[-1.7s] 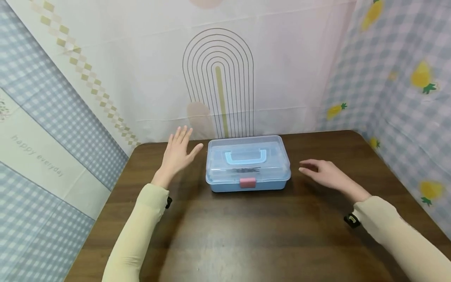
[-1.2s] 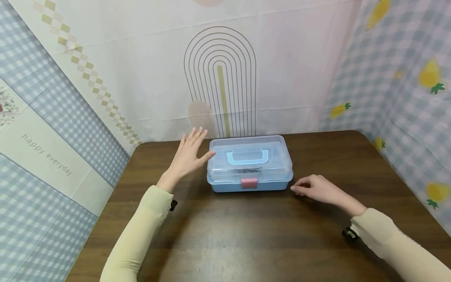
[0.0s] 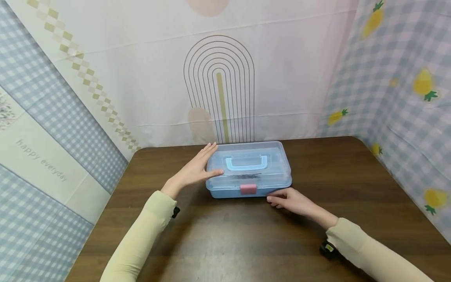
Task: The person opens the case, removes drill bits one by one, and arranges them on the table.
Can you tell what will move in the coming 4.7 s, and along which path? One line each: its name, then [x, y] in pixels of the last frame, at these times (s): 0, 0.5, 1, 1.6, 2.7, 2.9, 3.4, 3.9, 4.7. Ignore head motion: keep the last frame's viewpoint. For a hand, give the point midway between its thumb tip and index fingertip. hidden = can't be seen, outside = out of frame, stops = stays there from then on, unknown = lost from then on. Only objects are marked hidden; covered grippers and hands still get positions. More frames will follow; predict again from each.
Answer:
right hand: [269, 199] [261, 194] [256, 192] [257, 190] [256, 187] [257, 187] [256, 188] [255, 191] [255, 199]

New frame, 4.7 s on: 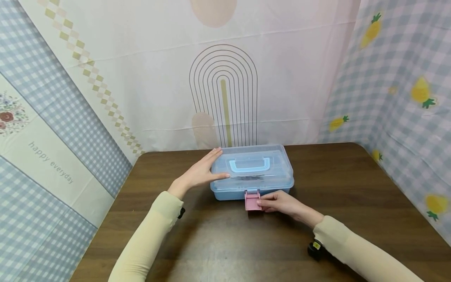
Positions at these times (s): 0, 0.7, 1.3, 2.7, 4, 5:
left hand: [227, 163] [227, 162] [227, 163] [232, 174] [230, 150] [226, 130]

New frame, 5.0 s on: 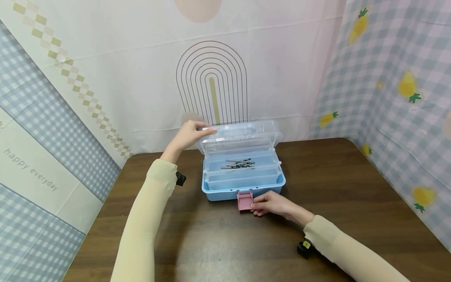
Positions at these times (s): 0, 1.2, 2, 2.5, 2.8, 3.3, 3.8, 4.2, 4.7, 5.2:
left hand: [216, 130] [204, 118] [207, 122] [207, 130] [207, 132] [208, 133] [211, 137] [212, 142] stops
right hand: [252, 208] [252, 217] [254, 217] [254, 218] [255, 218] [254, 220] stops

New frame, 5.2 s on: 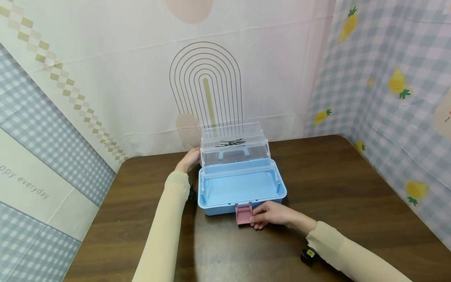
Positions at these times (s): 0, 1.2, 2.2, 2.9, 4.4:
left hand: [209, 147] [204, 146] [197, 149] [199, 139] [228, 134]
right hand: [252, 222] [267, 216] [281, 174] [275, 176] unknown

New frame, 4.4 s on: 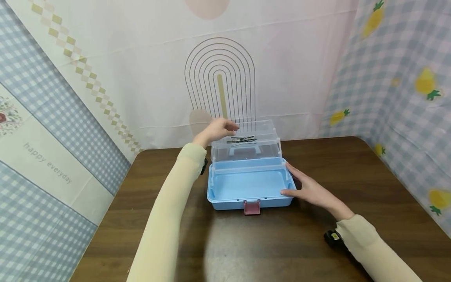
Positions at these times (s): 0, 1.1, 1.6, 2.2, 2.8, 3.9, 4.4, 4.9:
dark metal drill bit: hidden hidden [235, 142] [238, 141] [236, 136] [197, 123] [186, 137] [185, 149]
left hand: [239, 131] [240, 137] [236, 139] [234, 140] [230, 133] [188, 121] [177, 136] [178, 148]

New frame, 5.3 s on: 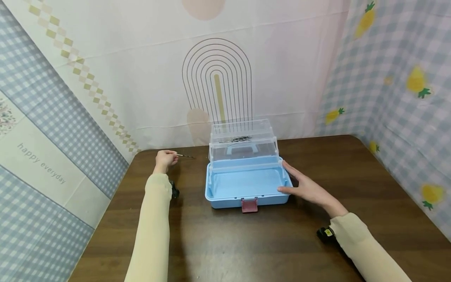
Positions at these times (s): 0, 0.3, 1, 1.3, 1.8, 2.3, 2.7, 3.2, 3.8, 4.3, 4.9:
left hand: [179, 154] [178, 156] [177, 159] [177, 159] [177, 159] [178, 160] [178, 159] [178, 155] [188, 139] [206, 128] [224, 133]

